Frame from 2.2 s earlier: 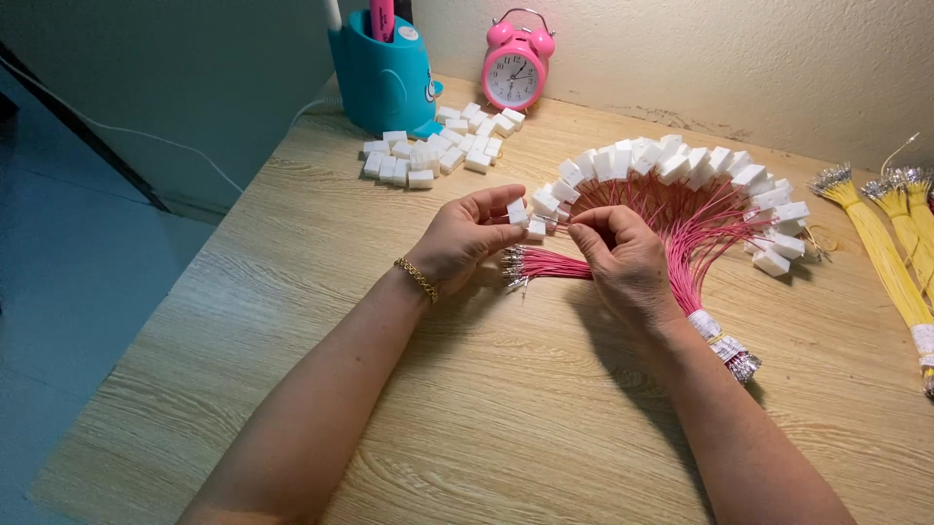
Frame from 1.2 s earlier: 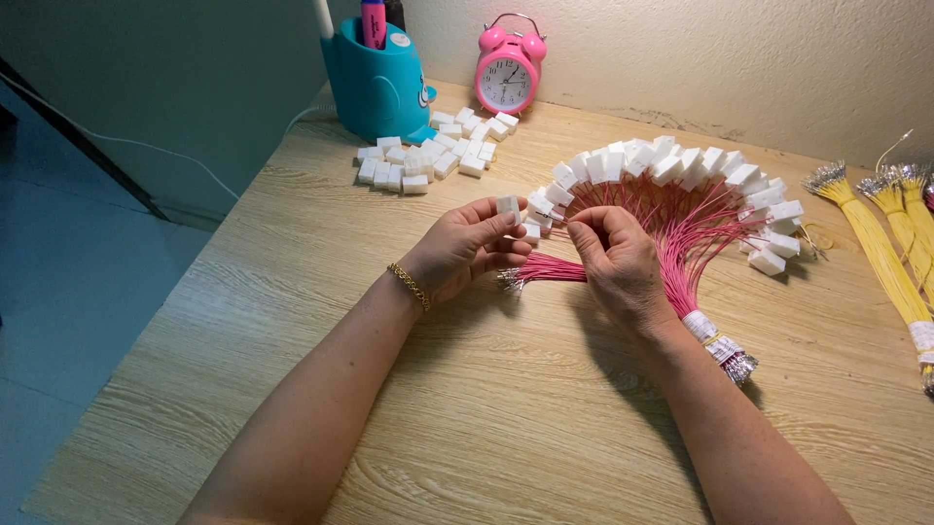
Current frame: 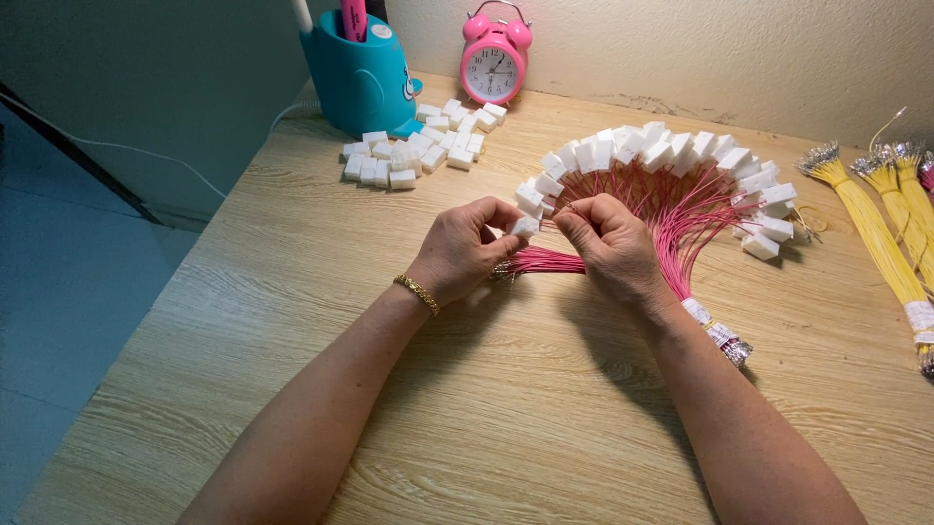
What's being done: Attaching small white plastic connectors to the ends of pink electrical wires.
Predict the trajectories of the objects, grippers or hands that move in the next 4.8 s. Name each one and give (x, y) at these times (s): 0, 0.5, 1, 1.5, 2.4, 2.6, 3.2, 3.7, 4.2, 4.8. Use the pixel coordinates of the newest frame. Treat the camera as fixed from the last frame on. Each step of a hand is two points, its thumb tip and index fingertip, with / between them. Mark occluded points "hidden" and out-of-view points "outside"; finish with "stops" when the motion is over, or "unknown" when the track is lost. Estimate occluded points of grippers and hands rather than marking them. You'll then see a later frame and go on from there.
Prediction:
small white plastic connector: (524, 227) (508, 211) (512, 217) (518, 223) (522, 227) (526, 232) stops
left hand: (525, 243)/(524, 227) (508, 224)/(507, 208) (514, 228)/(513, 213) (514, 234)/(515, 215) (518, 236)/(525, 215) (520, 239)/(533, 216) (520, 241)/(535, 216) (528, 244)/(532, 232) (520, 239)/(521, 227) (525, 241)/(518, 238)
right hand: (558, 211)/(558, 210) (546, 267)/(544, 260) (564, 222)/(551, 232) (553, 232)/(549, 231) (554, 247)/(554, 246) (555, 248)/(555, 246) (555, 249)/(558, 250) (550, 250)/(548, 252) (549, 246)/(547, 242) (541, 240)/(538, 234)

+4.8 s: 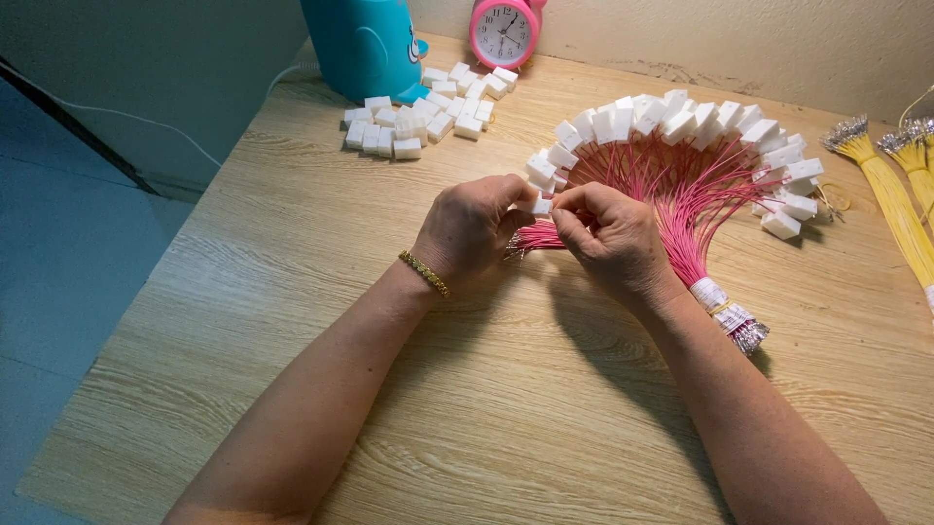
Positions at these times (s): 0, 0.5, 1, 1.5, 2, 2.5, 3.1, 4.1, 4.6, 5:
small white plastic connector: (539, 207) (538, 206) (541, 205) (541, 207) (543, 201) (540, 203) (530, 185) stops
bundle of pink wires: (682, 204) (682, 204) (680, 203) (679, 203) (678, 202) (675, 203) (702, 207) (675, 205) stops
left hand: (535, 214)/(527, 210) (536, 215)/(528, 209) (539, 212)/(530, 207) (537, 212)/(526, 208) (540, 207)/(530, 204) (539, 210)/(528, 205) (618, 391)/(623, 316) unknown
right hand: (552, 213)/(549, 207) (550, 211)/(549, 207) (552, 212)/(554, 212) (553, 209)/(548, 217) (555, 205)/(549, 210) (554, 202)/(548, 202) (593, 186)/(587, 184) (546, 235)/(548, 230) (540, 223)/(538, 217) (535, 225)/(549, 224)

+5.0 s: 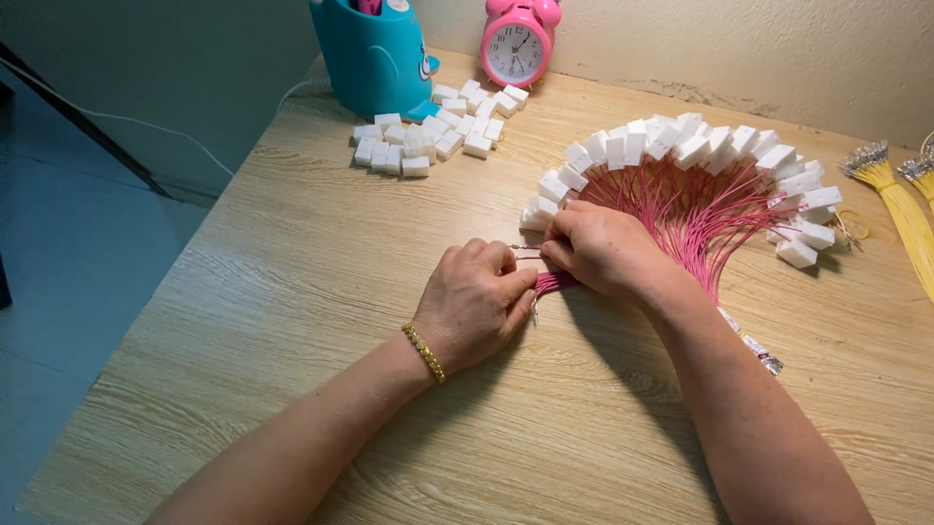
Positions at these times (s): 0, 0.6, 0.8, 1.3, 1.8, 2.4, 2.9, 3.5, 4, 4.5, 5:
small white plastic connector: hidden hidden hidden hidden hidden (490, 187) (522, 217) (525, 225) (530, 229) stops
left hand: (534, 292)/(532, 281) (525, 235)/(527, 228) (528, 231)/(532, 224) (441, 161)/(449, 147) (478, 144)/(477, 142) (496, 199)/(490, 175) (517, 234)/(524, 200) (519, 236)/(532, 210) (527, 242)/(538, 211) (534, 246)/(547, 223) (533, 247)/(536, 230)
right hand: (545, 247)/(559, 246) (554, 243)/(564, 244) (549, 240)/(551, 236) (556, 233)/(550, 232) (557, 230)/(552, 231) (564, 229)/(559, 232) (578, 234)/(576, 237) (576, 232)/(581, 232) (574, 236)/(576, 233) (565, 246)/(568, 243) (560, 247)/(559, 242)

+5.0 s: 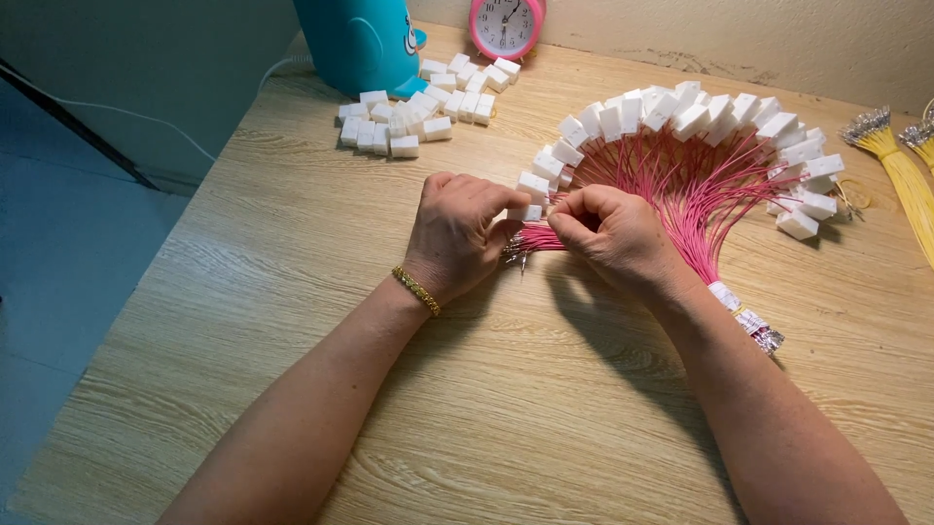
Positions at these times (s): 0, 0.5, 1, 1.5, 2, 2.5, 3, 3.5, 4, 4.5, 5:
left hand: (525, 226)/(528, 208) (525, 228)/(526, 216) (524, 230)/(526, 221) (526, 226)/(522, 221) (527, 223)/(525, 218) (513, 207)/(532, 188) (507, 216)/(526, 202) (508, 232)/(526, 200) (504, 211)/(523, 200) (523, 222)/(526, 219) (508, 186)/(513, 161)
right hand: (554, 226)/(552, 220) (553, 223)/(549, 221) (555, 224)/(552, 224) (552, 223)/(550, 222) (557, 221)/(555, 218) (629, 163)/(645, 154) (552, 222)/(545, 214) (554, 231)/(561, 228) (549, 230)/(569, 232) (556, 231)/(571, 230) (542, 218)/(543, 216)

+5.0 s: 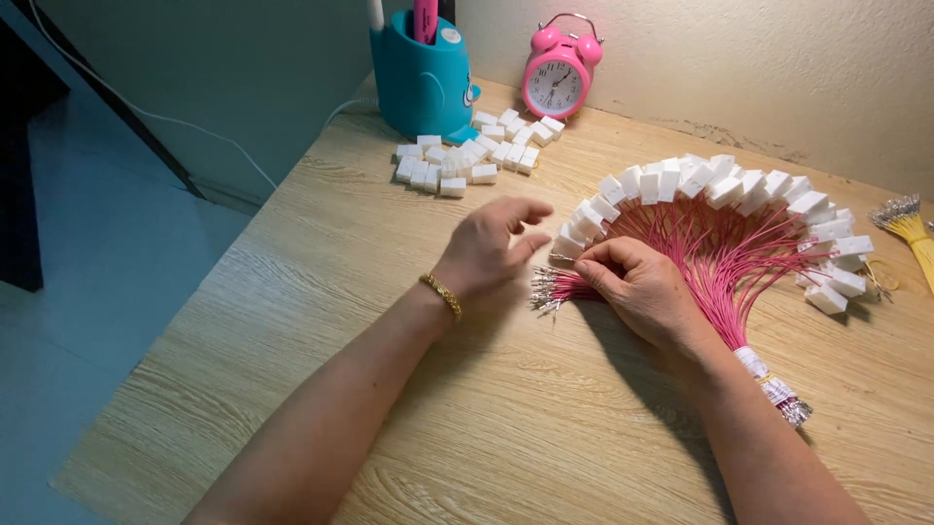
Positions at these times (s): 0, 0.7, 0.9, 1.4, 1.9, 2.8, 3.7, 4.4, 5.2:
small white plastic connector: hidden hidden (542, 156) (530, 215) (538, 229) (534, 225) (553, 244) (561, 248) (567, 256)
bundle of pink wires: (719, 268) (741, 269) (737, 268) (723, 269) stops
left hand: (549, 232)/(556, 210) (527, 170)/(534, 153) (545, 171)/(542, 142) (515, 210)/(530, 192) (539, 227)/(542, 208) (545, 225)/(544, 192) (549, 248)/(562, 224) (554, 255)/(565, 228) (559, 261)/(567, 244)

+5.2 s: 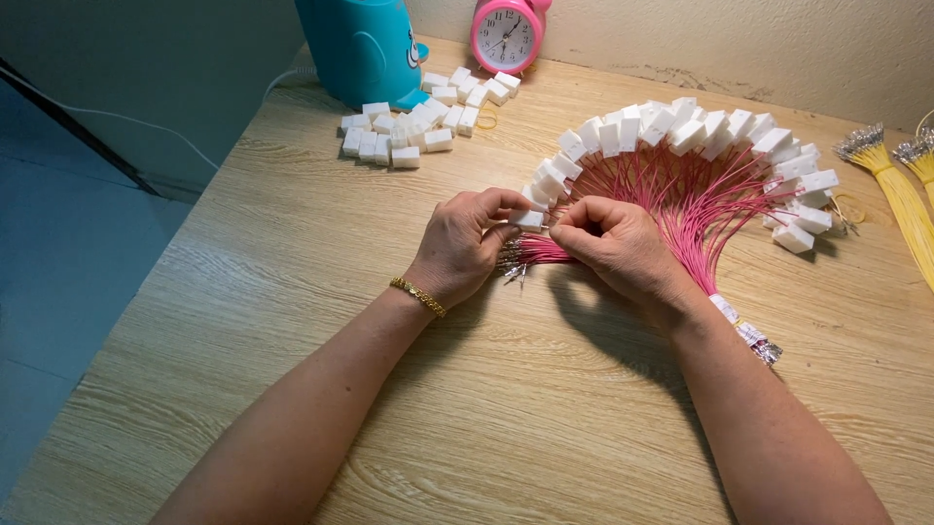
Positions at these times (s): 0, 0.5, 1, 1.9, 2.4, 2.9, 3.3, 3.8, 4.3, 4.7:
left hand: (519, 227)/(526, 208) (531, 235)/(532, 218) (531, 236)/(526, 225) (533, 235)/(521, 239) stops

